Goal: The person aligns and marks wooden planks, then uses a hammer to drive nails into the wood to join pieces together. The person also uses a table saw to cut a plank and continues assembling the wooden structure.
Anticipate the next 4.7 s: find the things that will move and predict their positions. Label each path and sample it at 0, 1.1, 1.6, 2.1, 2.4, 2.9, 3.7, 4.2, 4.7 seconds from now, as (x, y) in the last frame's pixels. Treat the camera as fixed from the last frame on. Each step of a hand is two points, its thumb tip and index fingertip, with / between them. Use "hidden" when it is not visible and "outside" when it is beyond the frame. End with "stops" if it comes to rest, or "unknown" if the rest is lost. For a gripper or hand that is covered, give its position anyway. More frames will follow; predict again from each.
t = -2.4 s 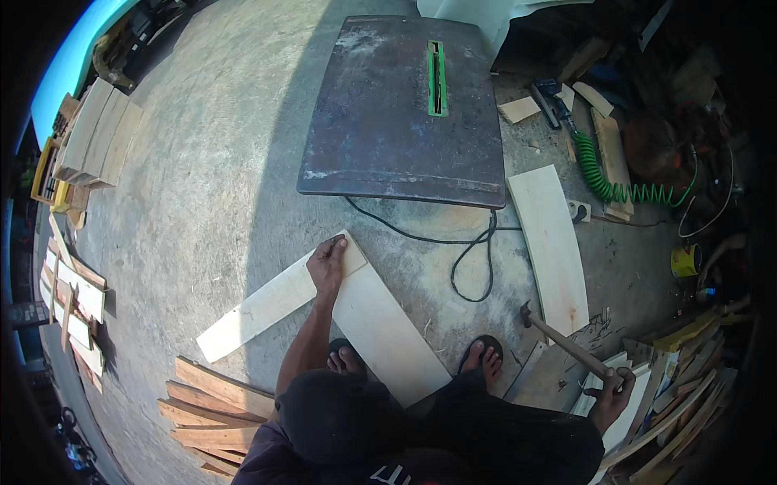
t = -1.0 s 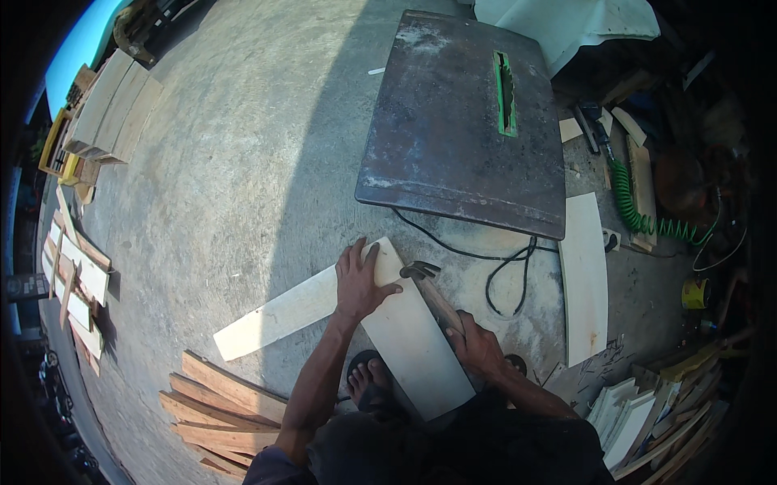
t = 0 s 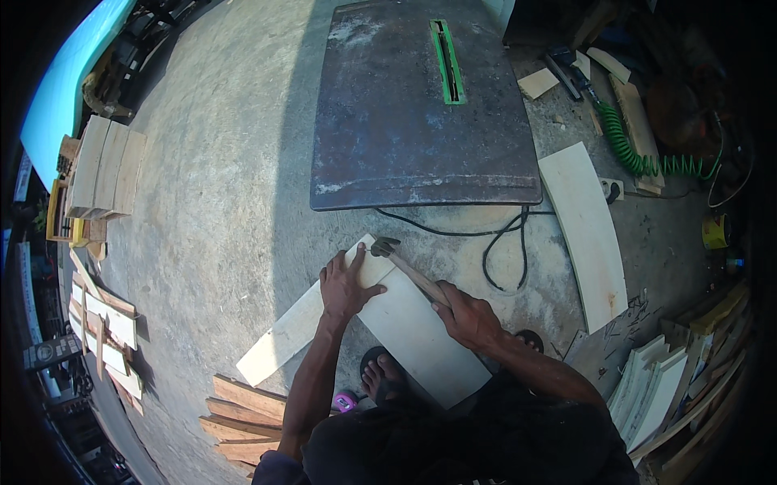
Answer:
claw hammer with wooden handle: (415, 276) (409, 269) (438, 270) (420, 276) (419, 274) (474, 269) (493, 285) stops
long narrow plank with a nail: (310, 312) (308, 313) (309, 314) (307, 311) (307, 311) (296, 324) (336, 346) (344, 339) (346, 346)
left hand: (383, 291)/(361, 246) (378, 283)/(353, 244) (374, 306)/(350, 252) (372, 306)/(350, 252) (373, 306)/(351, 251) (367, 307)/(345, 253) (364, 362)/(335, 334) (383, 360)/(357, 327) (381, 362)/(357, 315)
right hand: (437, 307)/(442, 284) (430, 300)/(438, 282) (450, 304)/(457, 286) (438, 307)/(446, 286) (439, 307)/(445, 286) (487, 300)/(492, 282) (440, 306)/(437, 292) (428, 315)/(425, 305) (431, 328)/(432, 315)

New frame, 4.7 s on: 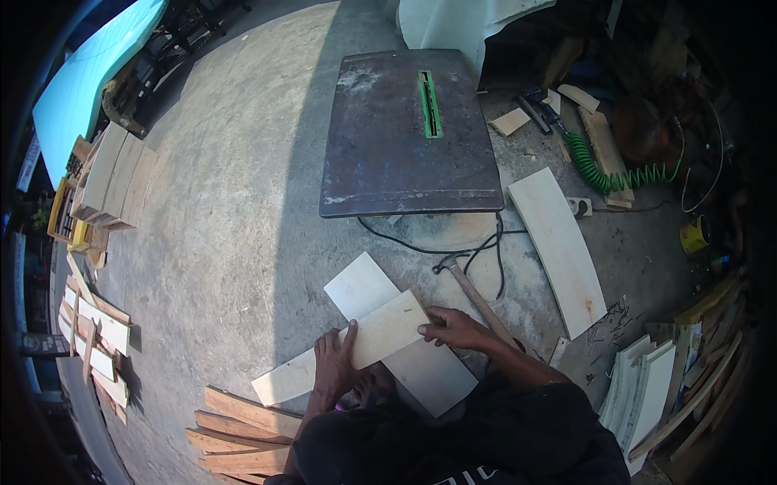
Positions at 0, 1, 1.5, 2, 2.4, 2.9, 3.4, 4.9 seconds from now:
claw hammer with wooden handle: (477, 299) (473, 301) (471, 300) (486, 308) (498, 302) (524, 273) (550, 298) (538, 372)
long narrow plank with a nail: (340, 350) (357, 177) (366, 169) (377, 172) (365, 181) (371, 195) (360, 173) (369, 169)
left hand: (372, 370)/(350, 324) (391, 229)/(413, 159) (411, 198)/(416, 162) (441, 241)/(446, 186) (429, 214)/(433, 173) (448, 175)/(405, 172) (443, 176)/(410, 162) (396, 326)/(413, 307)
right hand: (418, 330)/(419, 323) (472, 344)/(474, 331) (489, 333)/(496, 321) (505, 346)/(511, 338) (504, 349)/(509, 344) (530, 334)/(544, 319) (535, 345)/(549, 335) (525, 431)/(530, 429)

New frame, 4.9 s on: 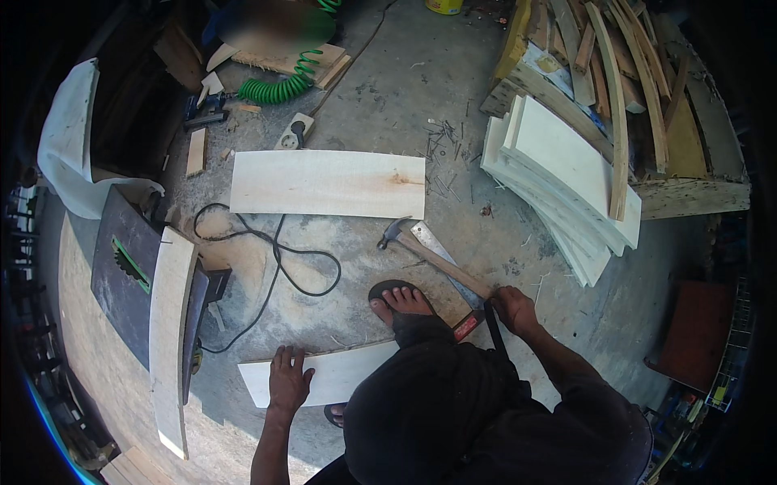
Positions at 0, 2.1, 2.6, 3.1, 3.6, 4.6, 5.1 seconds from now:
claw hammer with wooden handle: (439, 263) hidden (444, 284) (433, 283) (435, 240) stops
long narrow plank with a nail: (170, 333) (181, 344) (253, 357) (259, 348) (271, 333) (272, 370) (294, 436)
wide pale plank: (325, 375) (321, 256) (329, 328) (335, 305) stops
wide pale plank with a brown knot: (328, 184) (328, 184) (328, 184) (328, 184) (328, 184) (403, 138) (403, 143)
left hand: (312, 373)/(302, 351) (207, 342)/(160, 315) (286, 376)/(262, 332) (287, 369)/(269, 321) (300, 360)/(281, 310) (311, 382)/(283, 335) (330, 434)/(275, 415)
right hand: (496, 303)/(499, 298) (351, 248)/(350, 214) (333, 301)/(327, 270) (463, 288)/(458, 278) (479, 371)/(477, 366) (444, 206)/(447, 182) (368, 305)/(366, 286)

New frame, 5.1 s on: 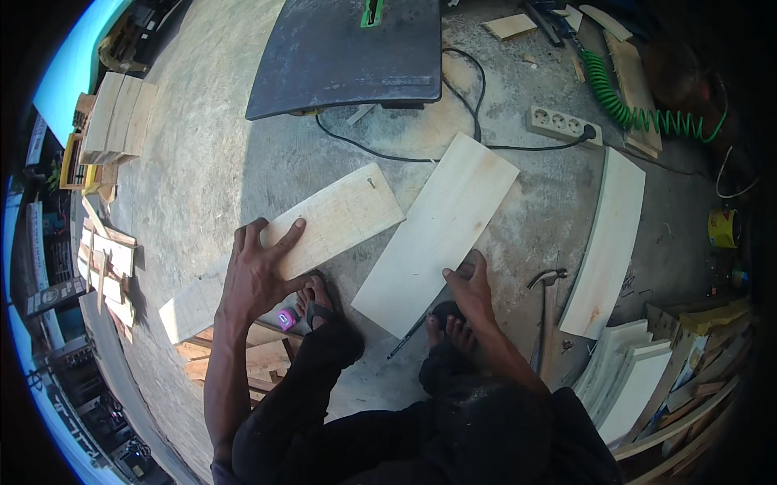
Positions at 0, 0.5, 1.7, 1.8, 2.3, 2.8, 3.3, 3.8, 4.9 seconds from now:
long narrow plank with a nail: (273, 249) (241, 292) (356, 189) (355, 190) (354, 202) (314, 223) (201, 233) (384, 232) (336, 216)
wide pale plank: (437, 236) (424, 219) (428, 211) (428, 211) (435, 232) (482, 220) (581, 217) (541, 259) (474, 285)
black pencil: (408, 336) (408, 336) (467, 233) (465, 234) (479, 255) (528, 240) (602, 273) (586, 293) (530, 290)
left hand: (302, 291)/(296, 226) (282, 329)/(234, 280) (379, 235)/(359, 207) (379, 241)/(358, 220) (386, 229)/(379, 193) (323, 209)/(310, 207) (134, 245)/(150, 229) (305, 245)/(322, 239) (332, 186)/(337, 193)
right hand: (451, 268)/(465, 256) (446, 250)/(453, 243) (449, 239)/(456, 241) (445, 240)/(455, 242) (468, 252)/(471, 254) (512, 243)/(508, 236) (599, 259)/(592, 258) (575, 289)/(569, 287) (522, 293)/(516, 290)

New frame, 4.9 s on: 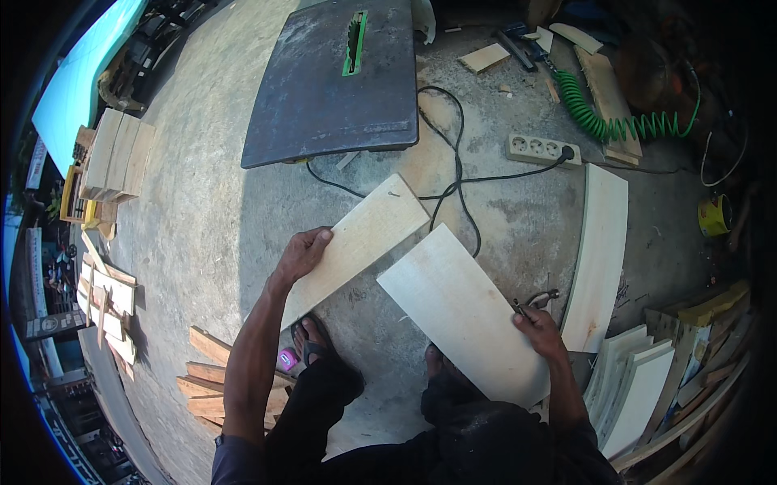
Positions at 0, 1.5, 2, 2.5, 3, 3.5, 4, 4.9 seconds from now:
long narrow plank with a nail: (330, 258) (351, 282) stops
wide pale plank: (467, 315) (458, 329) (458, 327) (458, 326) (458, 323) (460, 321) (457, 312) (452, 304)
black pencil: (523, 314) (494, 332) (496, 331) (491, 325) (493, 327) (494, 325) (382, 364) (423, 347)
left hand: (325, 229)/(331, 236) (398, 314)/(400, 271) (399, 314)/(399, 270) (394, 310)/(396, 267) (395, 310)/(396, 266) (399, 307)/(403, 267) (412, 278)/(401, 271) (417, 274)/(398, 267)
right hand: (516, 318)/(510, 316) (486, 333)/(486, 314) (487, 332)/(486, 314) (484, 327)/(484, 308) (485, 329)/(484, 311) (488, 325)/(490, 307) (384, 362)/(384, 347) (408, 337)/(421, 337)

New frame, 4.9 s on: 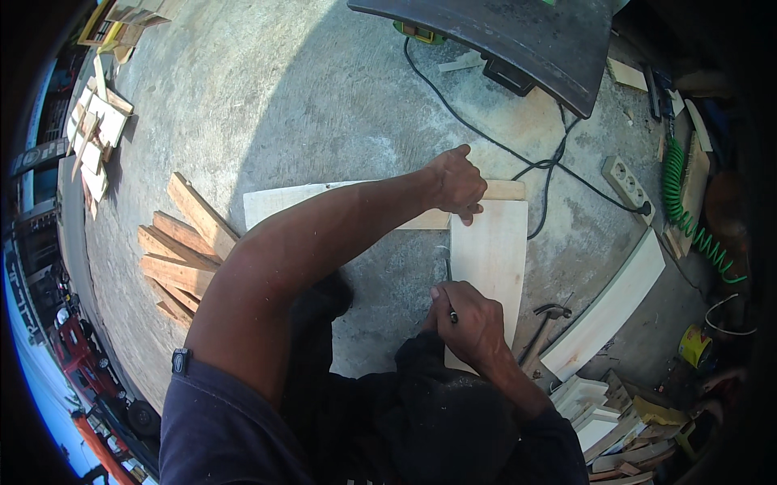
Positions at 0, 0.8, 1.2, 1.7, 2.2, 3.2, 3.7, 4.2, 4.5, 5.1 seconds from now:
wide pale plank: (488, 273) (484, 288) (412, 230) (399, 239) (399, 234) (386, 259) (392, 261) (400, 263) stops
black pencil: (450, 309) (538, 299) (488, 204) (467, 224) (469, 216) (450, 234) (454, 233) (458, 236) (457, 236) (458, 193)
left hand: (468, 224)/(451, 204) (466, 219)/(468, 211) (381, 141)/(368, 119) (408, 150)/(397, 123) (394, 157)/(374, 115) (374, 163)/(364, 134) (393, 166)/(385, 144) (403, 165)/(398, 149) stops
right hand: (442, 292)/(451, 296) (507, 304)/(519, 297) (443, 230)/(464, 219) (425, 241)/(439, 231) (431, 233)/(445, 216) (416, 258)/(427, 238) (420, 256)/(431, 237) (425, 260)/(436, 242) (424, 260)/(436, 242) (448, 236)/(454, 215)

